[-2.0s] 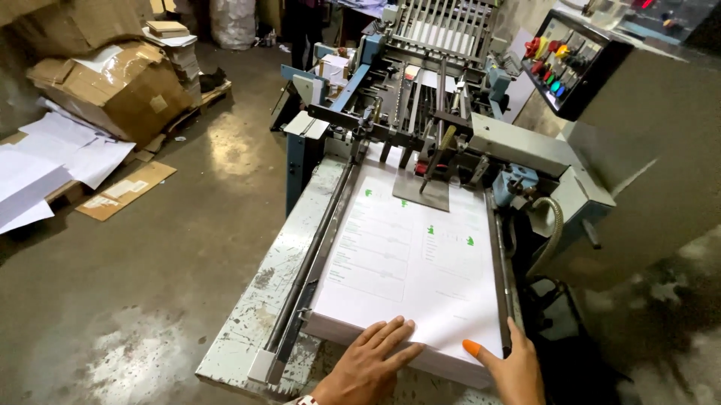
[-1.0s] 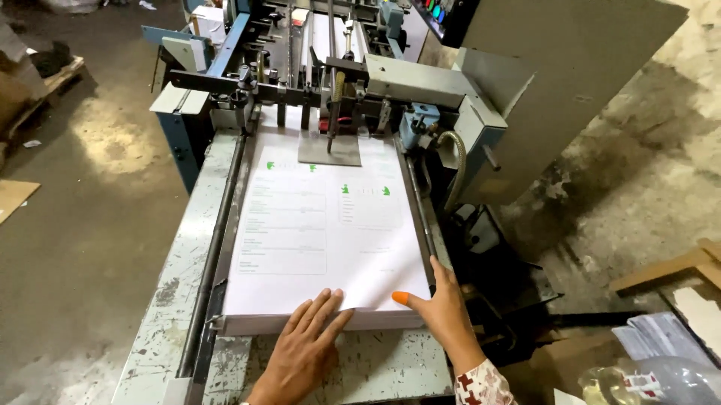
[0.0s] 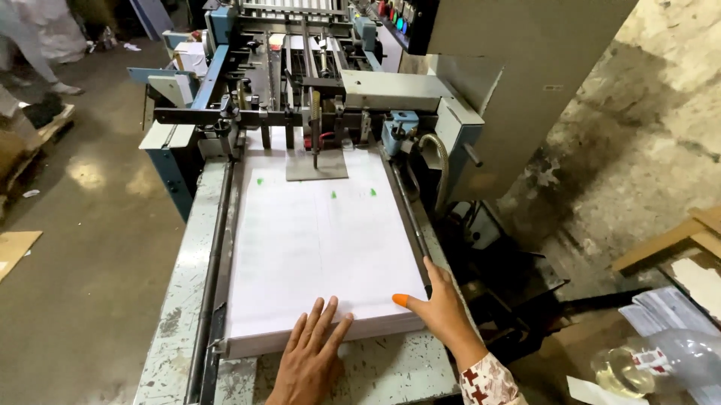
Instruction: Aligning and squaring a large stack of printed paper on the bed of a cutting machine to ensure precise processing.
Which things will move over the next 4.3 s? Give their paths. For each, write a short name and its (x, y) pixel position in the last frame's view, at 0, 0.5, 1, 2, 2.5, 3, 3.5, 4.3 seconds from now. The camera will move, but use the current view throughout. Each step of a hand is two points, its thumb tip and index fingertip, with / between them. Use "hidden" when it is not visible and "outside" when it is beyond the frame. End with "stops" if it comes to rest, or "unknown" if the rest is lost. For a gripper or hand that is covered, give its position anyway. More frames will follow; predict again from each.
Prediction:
left hand: (326, 353)/(351, 314) (333, 362)/(356, 323) (335, 357)/(349, 315) (330, 353)/(349, 315) (330, 355)/(352, 316) (332, 355)/(350, 314) stops

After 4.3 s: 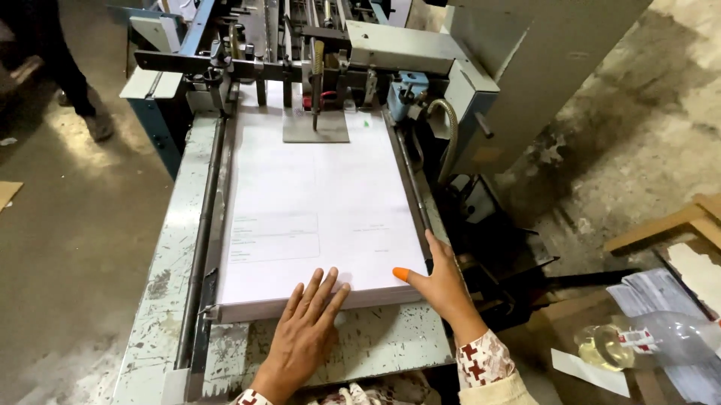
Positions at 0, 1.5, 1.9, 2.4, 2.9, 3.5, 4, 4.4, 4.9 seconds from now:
left hand: (328, 324)/(346, 284) (327, 321)/(347, 288) (313, 321)/(347, 284) (327, 315)/(349, 286) (324, 311)/(347, 286) (325, 313)/(348, 286) stops
right hand: (396, 270)/(430, 230) (392, 272)/(430, 231) (406, 255)/(437, 221) (405, 178)/(388, 147) (373, 193)/(348, 172) (383, 198)/(348, 177) stops

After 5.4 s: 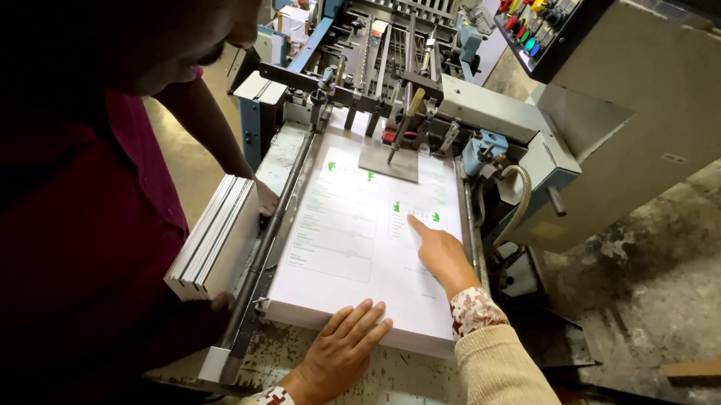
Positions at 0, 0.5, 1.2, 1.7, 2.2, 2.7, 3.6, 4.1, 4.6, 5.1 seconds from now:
right hand: (442, 246)/(412, 216) (443, 246)/(412, 216) (429, 237)/(412, 213) (433, 239)/(407, 220) (429, 237)/(418, 210) (434, 238)/(408, 220) (432, 244)/(422, 207) (429, 239)/(427, 209) (430, 239)/(425, 209) (425, 237)/(420, 216)

